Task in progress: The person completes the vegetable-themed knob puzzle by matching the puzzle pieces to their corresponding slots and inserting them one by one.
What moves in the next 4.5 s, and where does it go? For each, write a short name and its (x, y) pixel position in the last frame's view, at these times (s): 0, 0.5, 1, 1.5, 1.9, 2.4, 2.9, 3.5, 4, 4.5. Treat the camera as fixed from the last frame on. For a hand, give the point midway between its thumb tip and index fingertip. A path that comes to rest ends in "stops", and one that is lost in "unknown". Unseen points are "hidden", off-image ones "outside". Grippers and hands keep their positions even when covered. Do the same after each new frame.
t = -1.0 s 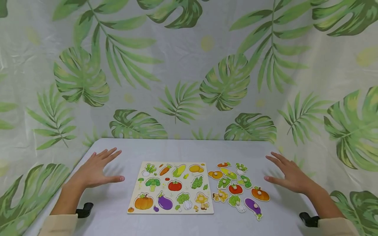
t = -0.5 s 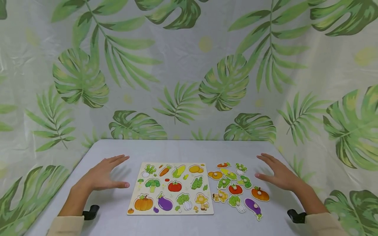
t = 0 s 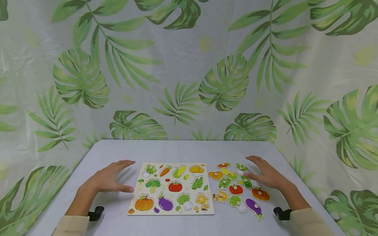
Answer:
white radish puzzle piece: (241, 168) (241, 168) (241, 168) (241, 169) (238, 168) (224, 162) (207, 163) (185, 163) (172, 166) (160, 168)
left hand: (138, 174) (142, 180) (143, 184) stops
right hand: (247, 165) (239, 164) (237, 167) (241, 168) (240, 165) (228, 160) (210, 162) (188, 162) (176, 165) (164, 167)

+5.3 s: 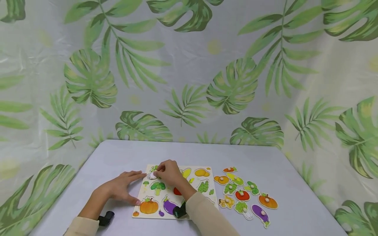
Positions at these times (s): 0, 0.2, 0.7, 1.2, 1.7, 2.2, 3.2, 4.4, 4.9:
right hand: (158, 172) (156, 172) (156, 172) (157, 173) (164, 169) (180, 167) (217, 164) (231, 169) (230, 168)

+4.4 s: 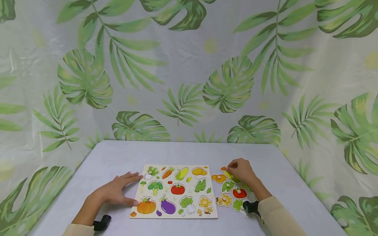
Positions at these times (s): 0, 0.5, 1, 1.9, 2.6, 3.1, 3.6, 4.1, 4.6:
orange carrot puzzle piece: (226, 168) (226, 167) (225, 164) (216, 163) (207, 162) (196, 163) (185, 164) (176, 167) (171, 169)
right hand: (229, 168) (228, 166) (226, 164) (217, 163) (207, 162) (198, 164) (187, 164) (179, 166) (174, 167)

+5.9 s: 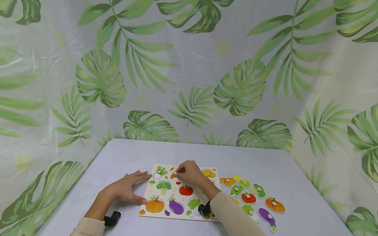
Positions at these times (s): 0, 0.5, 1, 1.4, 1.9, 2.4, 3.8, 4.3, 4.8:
right hand: (178, 173) (181, 170) (189, 168) (195, 167) (209, 166) (225, 168) (242, 179) stops

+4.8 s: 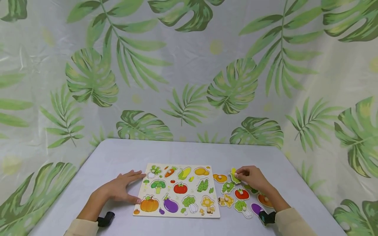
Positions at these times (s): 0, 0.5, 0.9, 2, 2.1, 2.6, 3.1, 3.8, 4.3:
yellow corn puzzle piece: (236, 175) (234, 172) (229, 170) (211, 164) (210, 164) (203, 164) (194, 168) (185, 173) (184, 173)
right hand: (237, 174) (236, 172) (230, 169) (214, 164) (213, 163) (206, 163) (197, 166) (189, 171) (187, 172)

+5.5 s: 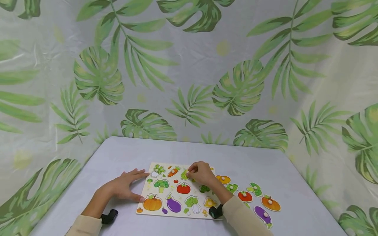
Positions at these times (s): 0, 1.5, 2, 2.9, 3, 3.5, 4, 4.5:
right hand: (190, 172) (214, 169) (222, 173) (226, 176) (227, 176) (228, 173) stops

